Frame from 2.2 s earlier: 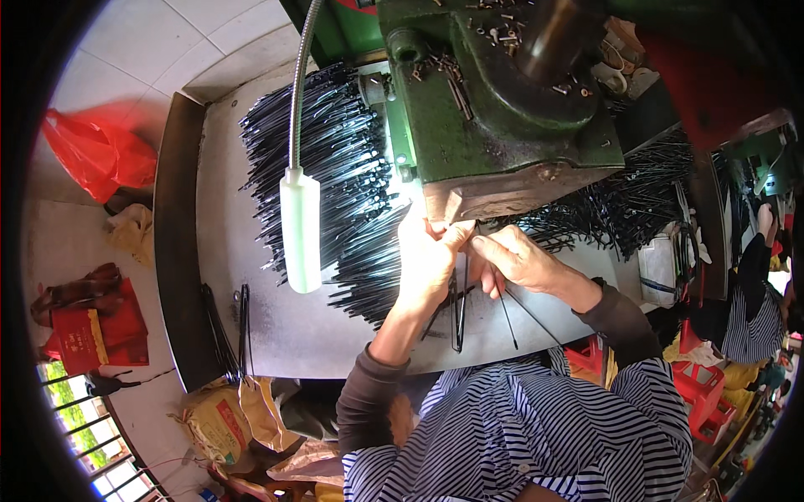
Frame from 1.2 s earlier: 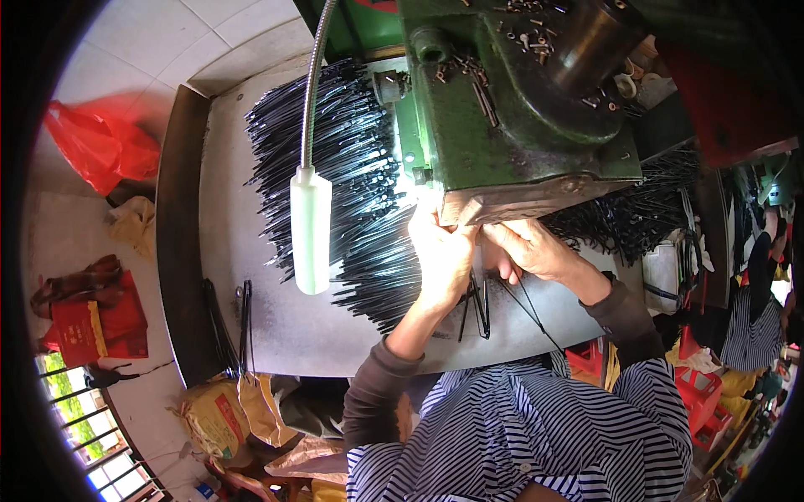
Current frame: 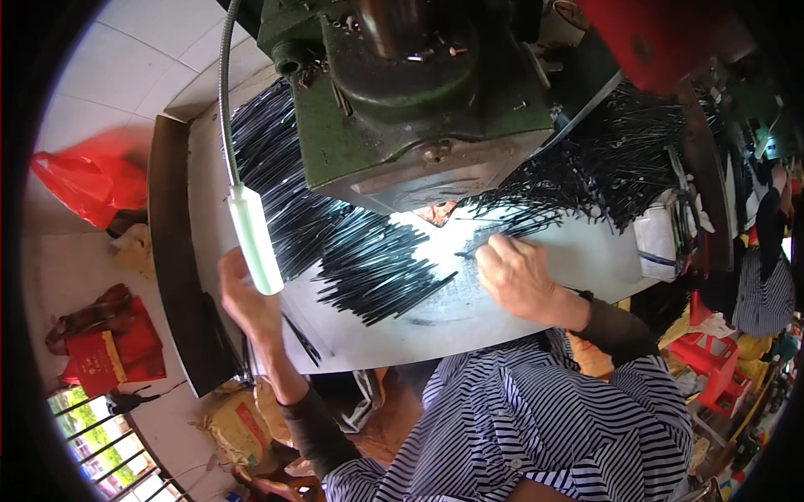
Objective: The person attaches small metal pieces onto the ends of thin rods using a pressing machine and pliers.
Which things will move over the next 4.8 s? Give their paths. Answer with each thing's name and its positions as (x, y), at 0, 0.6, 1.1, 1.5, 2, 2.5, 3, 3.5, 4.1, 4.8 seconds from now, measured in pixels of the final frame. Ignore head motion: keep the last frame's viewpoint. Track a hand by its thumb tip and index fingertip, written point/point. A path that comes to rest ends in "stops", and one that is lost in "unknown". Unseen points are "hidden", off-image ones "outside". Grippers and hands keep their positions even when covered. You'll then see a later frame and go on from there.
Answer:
pliers with dark handles: hidden (690, 187) (690, 187) (698, 185) (757, 223) (519, 278) (503, 282) (496, 280) (489, 282) (484, 288)
left hand: (290, 253)/(277, 244) (438, 247)/(449, 255) (430, 240)/(442, 246) (464, 255)/(476, 262) (461, 261)/(474, 269) (457, 296)/(470, 294) (445, 301)/(448, 289) (440, 300)/(441, 283) (440, 300)/(441, 285) (438, 307)/(441, 295)
right hand: (485, 267)/(491, 262) (579, 247)/(580, 244) (682, 212)/(694, 205) (688, 202)/(694, 199) (747, 206)/(737, 193) (550, 288)/(530, 248) (536, 277)/(515, 237) (531, 282)/(507, 238) (526, 283)/(492, 256) (531, 294)/(494, 259)

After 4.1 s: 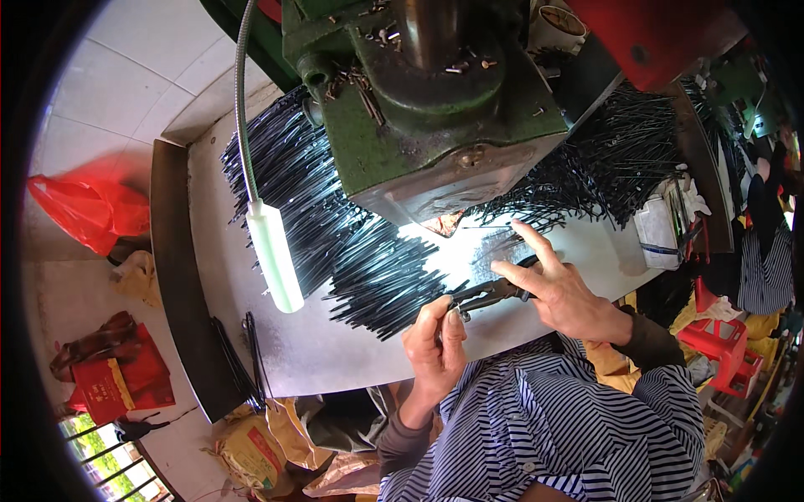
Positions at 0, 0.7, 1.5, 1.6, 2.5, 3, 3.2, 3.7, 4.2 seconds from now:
pliers with dark handles: (499, 289) (495, 295) (514, 276) (521, 271) (512, 282) (484, 266) (498, 260) (533, 253) (604, 244)
left hand: (451, 311)/(451, 296) (449, 318)/(451, 305) (450, 310)/(460, 304) (455, 303)/(466, 296) (469, 300)/(481, 309) (450, 283)/(467, 292) (466, 278)/(478, 287) (491, 269)/(476, 255) (481, 240)/(482, 234)
right hand: (534, 286)/(499, 263) (540, 296)/(501, 266) (531, 285)/(511, 258) (528, 298)/(504, 272) (512, 323)/(488, 293) (495, 289)/(483, 307) (508, 281)/(493, 296) (511, 289)/(497, 285) (576, 267)/(549, 243)

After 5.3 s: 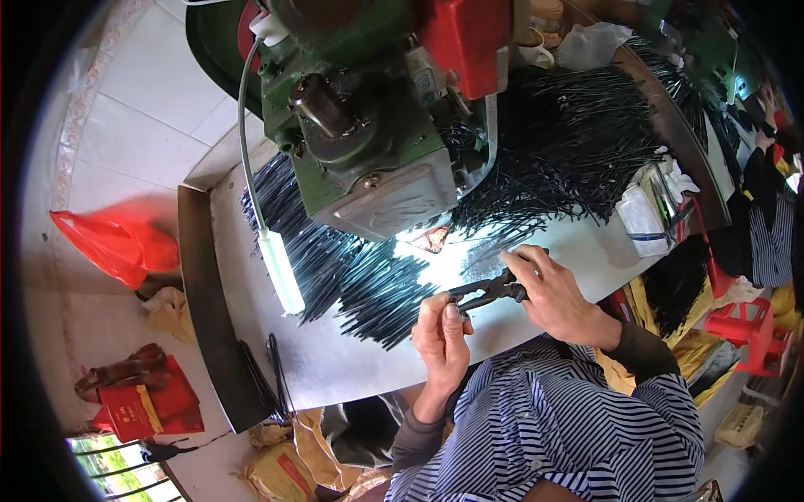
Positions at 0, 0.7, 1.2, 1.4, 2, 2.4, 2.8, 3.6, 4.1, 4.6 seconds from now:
pliers with dark handles: (495, 287) (486, 290) (488, 292) (489, 293) (481, 290) (479, 297) (480, 300) (479, 298) (480, 300) (489, 295)
left hand: (448, 304)/(454, 298) (444, 307)/(450, 303) (448, 314)/(450, 306) (446, 315)/(449, 307) (438, 315)/(442, 305) (440, 321)/(444, 313) (438, 324)/(443, 316) (438, 324)/(442, 315) (444, 326)/(446, 318) (446, 325)/(446, 315)
right hand: (525, 295)/(508, 253) (520, 292)/(499, 264) (523, 296)/(499, 267) (522, 297)/(497, 266) (515, 286)/(491, 259) (514, 296)/(488, 267) (514, 299)/(488, 269) (514, 293)/(491, 272) (498, 302)/(493, 280) (499, 297)/(500, 273)

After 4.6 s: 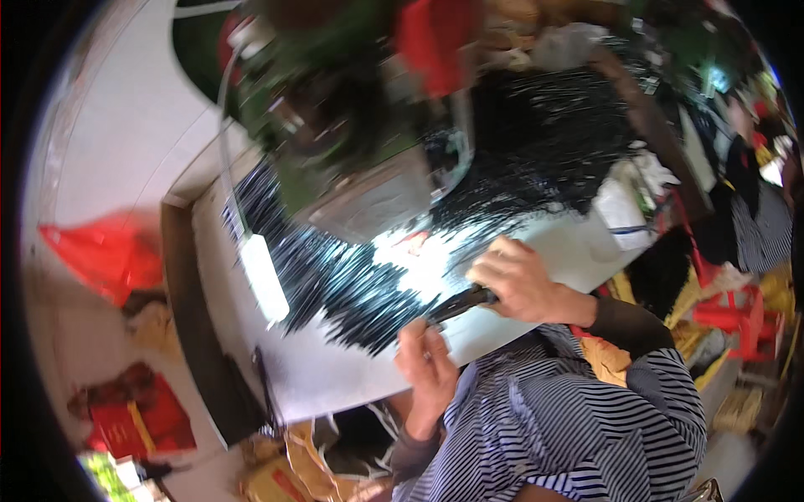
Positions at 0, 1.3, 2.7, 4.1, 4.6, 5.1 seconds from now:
pliers with dark handles: (467, 299) (641, 171) stops
left hand: (426, 331)/(425, 322) (442, 294)/(456, 303) (471, 309)/(473, 303) unknown
right hand: (478, 300)/(478, 277) (631, 182)/(644, 180) (476, 332)/(458, 308) (546, 232)/(539, 217) (473, 272)/(461, 264) (443, 266)/(435, 258)

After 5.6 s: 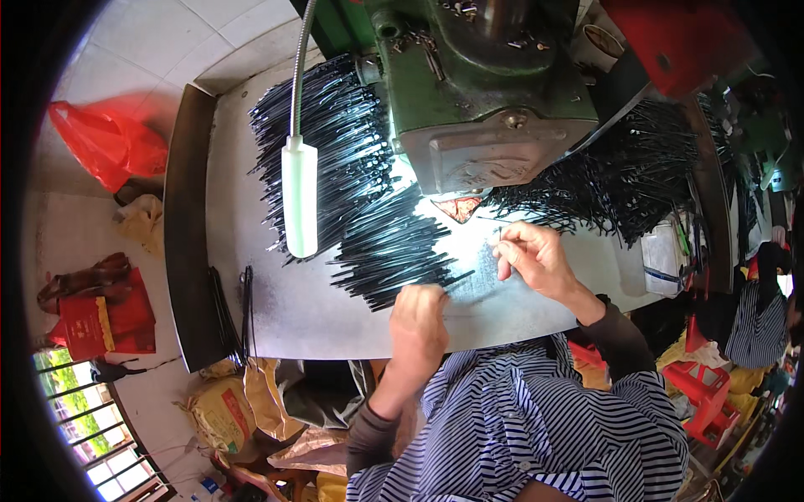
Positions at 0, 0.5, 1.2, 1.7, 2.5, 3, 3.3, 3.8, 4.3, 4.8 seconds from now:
folded black rod assembly: hidden (441, 207) (449, 204) (466, 206) (450, 199) (444, 202) (441, 203) (447, 204) hidden hidden
left hand: (440, 299)/(442, 291) (441, 215)/(440, 206) (447, 214)/(447, 214) (458, 199)/(458, 203) (427, 214)/(427, 202) (397, 211)/(406, 200) (437, 211)/(440, 202) (444, 210)/(444, 202) (454, 206)/(458, 183) (446, 222)/(452, 194)
right hand: (502, 245)/(498, 248) (466, 233)/(463, 226) (466, 223)/(461, 211) (475, 206)/(470, 206) (463, 210)/(456, 221) (518, 285)/(522, 290) (486, 244)/(489, 247) (472, 230)/(472, 229) (481, 219)/(480, 218) (481, 220)/(480, 223)

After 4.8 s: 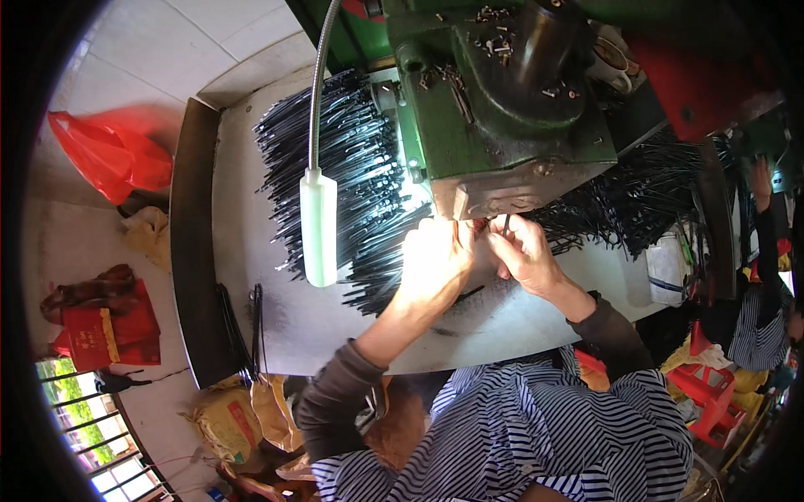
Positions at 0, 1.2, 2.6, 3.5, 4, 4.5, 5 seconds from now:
folded black rod assembly: hidden (448, 246) hidden (487, 302) (464, 295) stops
thin black rod: hidden hidden hidden hidden (537, 291) (525, 300) (523, 301)
left hand: (457, 239)/(462, 212) (415, 275)/(420, 278) (433, 205)/(435, 203) (471, 252)/(476, 256) (478, 239)/(477, 231) (475, 234)/(467, 220) (479, 219)/(482, 225)
right hand: (492, 237)/(491, 240) (481, 223)/(460, 226) (535, 191)/(526, 197) (551, 222)/(547, 210) (489, 226)/(483, 227) (481, 227)/(479, 228) (489, 211)/(480, 217)

